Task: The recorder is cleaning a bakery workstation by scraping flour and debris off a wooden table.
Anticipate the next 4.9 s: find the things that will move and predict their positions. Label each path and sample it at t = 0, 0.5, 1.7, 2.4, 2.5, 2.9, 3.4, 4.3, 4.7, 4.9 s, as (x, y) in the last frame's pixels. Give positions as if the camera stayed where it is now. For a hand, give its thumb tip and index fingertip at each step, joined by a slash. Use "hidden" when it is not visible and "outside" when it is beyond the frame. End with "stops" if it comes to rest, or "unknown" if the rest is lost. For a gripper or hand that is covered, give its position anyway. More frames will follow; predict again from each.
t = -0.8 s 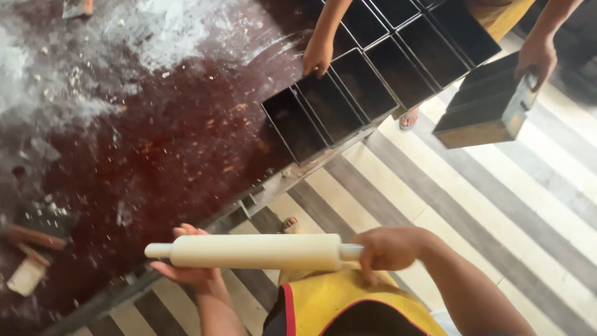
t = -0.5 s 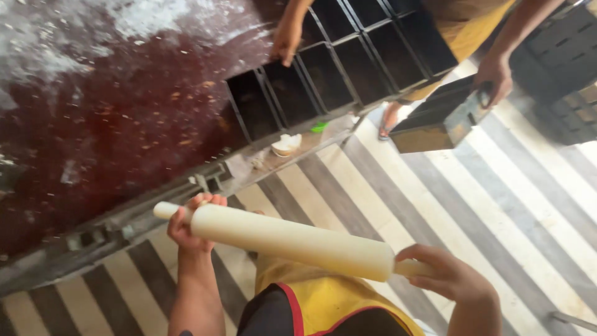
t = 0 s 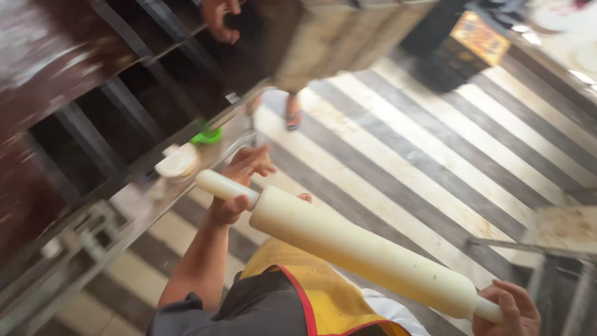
large cream-white rolling pin: (362, 252) (491, 188) (268, 150) (72, 136) (36, 118) outside outside outside outside outside
left hand: (247, 200)/(273, 159) (327, 195)/(347, 134) (171, 232)/(139, 168) outside outside outside outside outside outside (10, 220)/(4, 230)
right hand: (506, 297)/(497, 293) (556, 301)/(555, 304) (402, 122)/(381, 125) (171, 8)/outside (166, 9)/outside outside outside outside outside outside

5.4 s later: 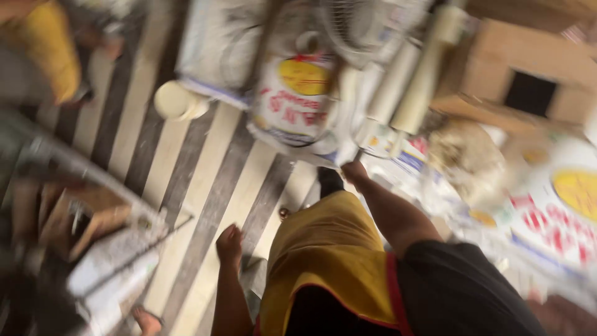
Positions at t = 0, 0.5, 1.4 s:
left hand: (238, 227)/(237, 224) (264, 271)/(265, 274) (336, 324)/(331, 324)
right hand: (343, 166)/(343, 173) (346, 156)/(345, 154) (330, 171)/(332, 170)

